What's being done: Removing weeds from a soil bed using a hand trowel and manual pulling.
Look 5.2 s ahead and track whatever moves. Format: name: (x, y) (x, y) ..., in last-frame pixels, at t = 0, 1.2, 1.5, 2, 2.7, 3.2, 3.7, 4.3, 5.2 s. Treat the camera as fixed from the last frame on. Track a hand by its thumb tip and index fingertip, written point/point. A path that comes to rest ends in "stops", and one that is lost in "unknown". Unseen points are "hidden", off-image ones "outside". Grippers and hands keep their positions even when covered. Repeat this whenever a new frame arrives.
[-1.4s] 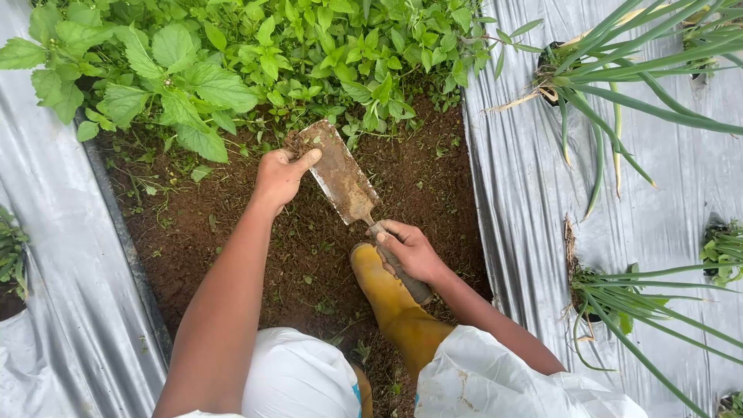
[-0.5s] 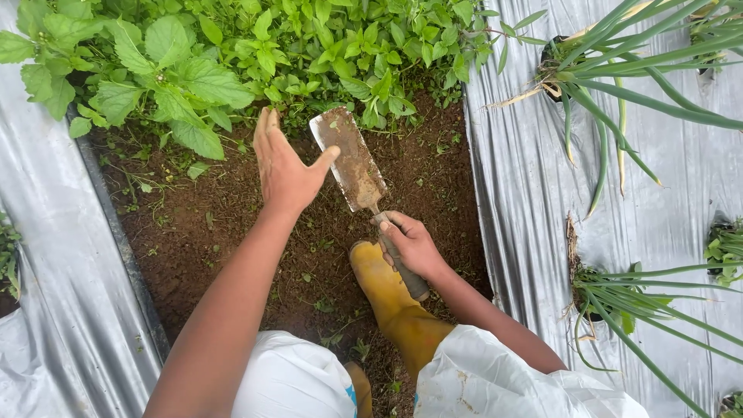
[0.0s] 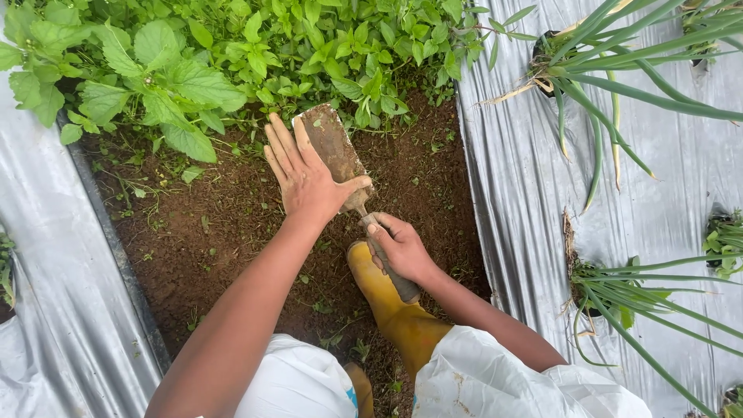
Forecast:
flat-bladed hand trowel: (354, 195) (350, 216) (349, 217) (372, 191) (372, 187) (379, 177) (384, 174) (423, 156) (436, 130)
left hand: (372, 181)/(293, 118) (316, 143)/(233, 99) (307, 137)/(226, 99) (312, 133)/(307, 134) (370, 184)/(381, 152) (348, 164)/(350, 141) (355, 192)/(367, 174) (324, 181)/(323, 179) (269, 158)/(263, 174)
right hand: (373, 227)/(362, 229) (371, 246)/(364, 235) (371, 247)/(365, 236) (388, 222)/(377, 222) (387, 219)/(377, 216) (393, 209)/(385, 203) (395, 207)/(386, 200) (417, 188)/(421, 179) (419, 164)/(436, 151)

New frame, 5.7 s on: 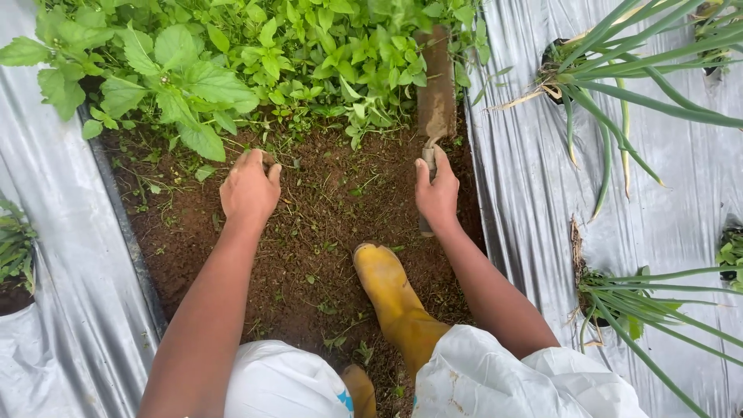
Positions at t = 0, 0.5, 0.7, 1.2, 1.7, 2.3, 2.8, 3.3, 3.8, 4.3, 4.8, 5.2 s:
flat-bladed hand trowel: (434, 125) (429, 129) (423, 139) (418, 137) (435, 132) (457, 109) (453, 109) (438, 116) (421, 120) (401, 134) (427, 123) (441, 104)
bunch of small-leaved weeds: (374, 99) (373, 106) (373, 106) (365, 112) stops
right hand: (422, 157)/(437, 143) (421, 162)/(436, 152) (412, 164)/(427, 154) (406, 166)/(421, 156) (416, 167)/(435, 153) (431, 146)/(452, 128) (440, 142)/(453, 131) (432, 144)/(442, 136) (417, 147)/(427, 140) (399, 158)/(409, 150) (416, 159)/(434, 144) (426, 132)/(443, 122)

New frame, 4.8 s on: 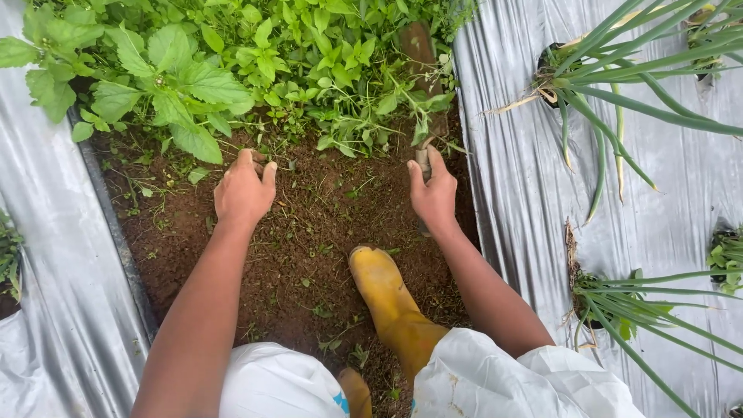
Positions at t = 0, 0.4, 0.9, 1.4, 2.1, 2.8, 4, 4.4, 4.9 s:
flat-bladed hand trowel: (423, 125) (437, 107) (451, 76) (449, 70) (431, 100) (418, 113) (430, 108) (401, 137) (437, 133)
right hand: (412, 162)/(430, 147) (421, 135)/(438, 124) (429, 107)/(449, 97) (431, 101)/(451, 91) (425, 126)/(436, 119) (409, 141)/(419, 135) (417, 140)/(431, 132) (397, 168)/(407, 157) (423, 164)/(439, 154)

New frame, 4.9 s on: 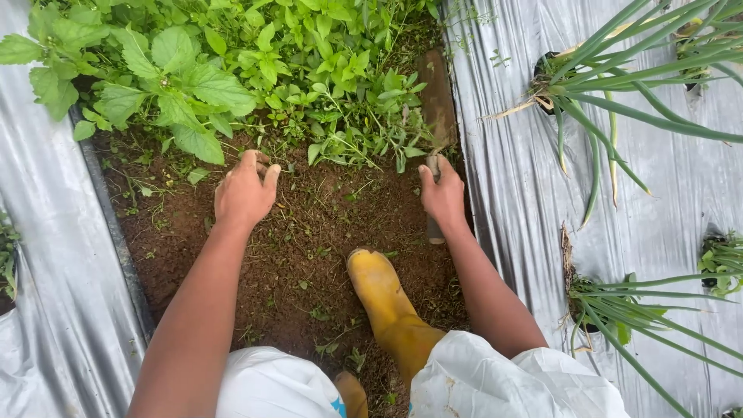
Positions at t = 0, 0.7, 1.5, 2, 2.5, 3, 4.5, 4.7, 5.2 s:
flat-bladed hand trowel: (438, 137) (440, 122) (438, 126) (399, 146) (406, 141) (405, 134) (413, 157) (416, 154) (391, 167)
bunch of small-leaved weeds: (360, 130) (360, 130) (360, 130) (356, 128) (354, 132) (349, 138) (343, 152) (341, 157) (339, 162)
left hand: (274, 170)/(265, 165) (270, 170)/(261, 166) (269, 172)/(259, 167) (269, 172)/(259, 167) (268, 170)/(260, 165) (261, 168)/(248, 161) (251, 166)/(242, 172) (254, 166)/(246, 163) (254, 163)/(240, 172)
right hand: (423, 167)/(439, 157) (424, 158)/(441, 144) (424, 157)/(436, 146) (393, 171)/(405, 160) (397, 168)/(398, 160) (395, 160)/(400, 153) (402, 189)/(408, 175) (408, 180)/(417, 172) (385, 203)/(402, 188)

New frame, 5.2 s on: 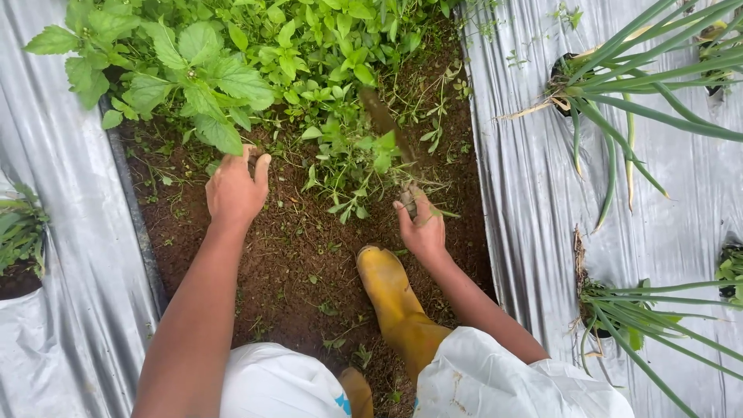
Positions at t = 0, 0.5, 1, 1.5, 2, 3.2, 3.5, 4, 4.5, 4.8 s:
flat-bladed hand trowel: (399, 168) (459, 142) (445, 134) (440, 125) (440, 126) (443, 122) (443, 121) (436, 135) (436, 134) (427, 133)
right hand: (393, 205)/(410, 190) (441, 173)/(457, 163) (435, 166)/(439, 167) (431, 152)/(443, 142) (428, 151)/(438, 146) (439, 145)/(440, 157) (438, 143)/(438, 154) (423, 161)/(428, 167) (425, 159)/(428, 161) (414, 164)/(421, 159)

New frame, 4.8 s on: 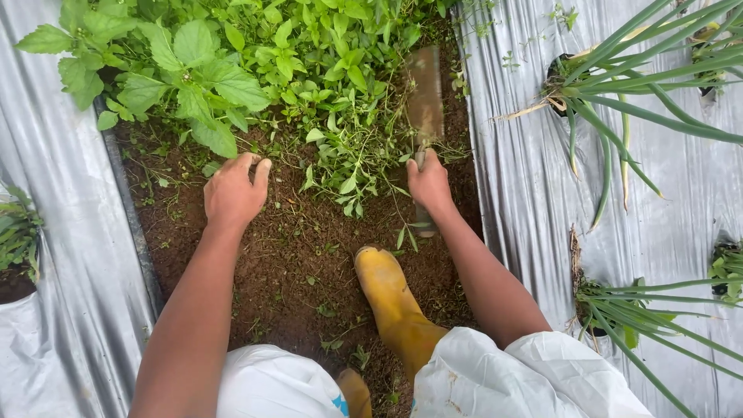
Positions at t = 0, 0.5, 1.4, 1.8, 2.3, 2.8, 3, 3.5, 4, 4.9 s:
flat-bladed hand trowel: (425, 134) (428, 128) (430, 127) (423, 127) (400, 157) (386, 181) (404, 162) (384, 193) (438, 174) (380, 164)
bunch of small-leaved weeds: (349, 160) (349, 160) (349, 160) (349, 160) (346, 167) (343, 179) (343, 176) (338, 192) stops
left hand: (265, 161)/(257, 165) (262, 159)/(253, 165) (263, 161)/(257, 166) (263, 160)/(255, 168) (266, 159)/(257, 163) (261, 159)/(254, 169) (261, 161)/(252, 170) (259, 156)/(249, 158) (270, 158)/(256, 146) (254, 161)/(239, 163)
right hand: (412, 164)/(419, 159) (418, 157)/(421, 155) (424, 147)/(419, 158) (409, 156)/(415, 152) (402, 172)/(409, 170) (385, 197)/(384, 205) (402, 179)/(398, 183) (389, 211)/(388, 220) (434, 196)/(423, 198) (382, 174)/(378, 187)

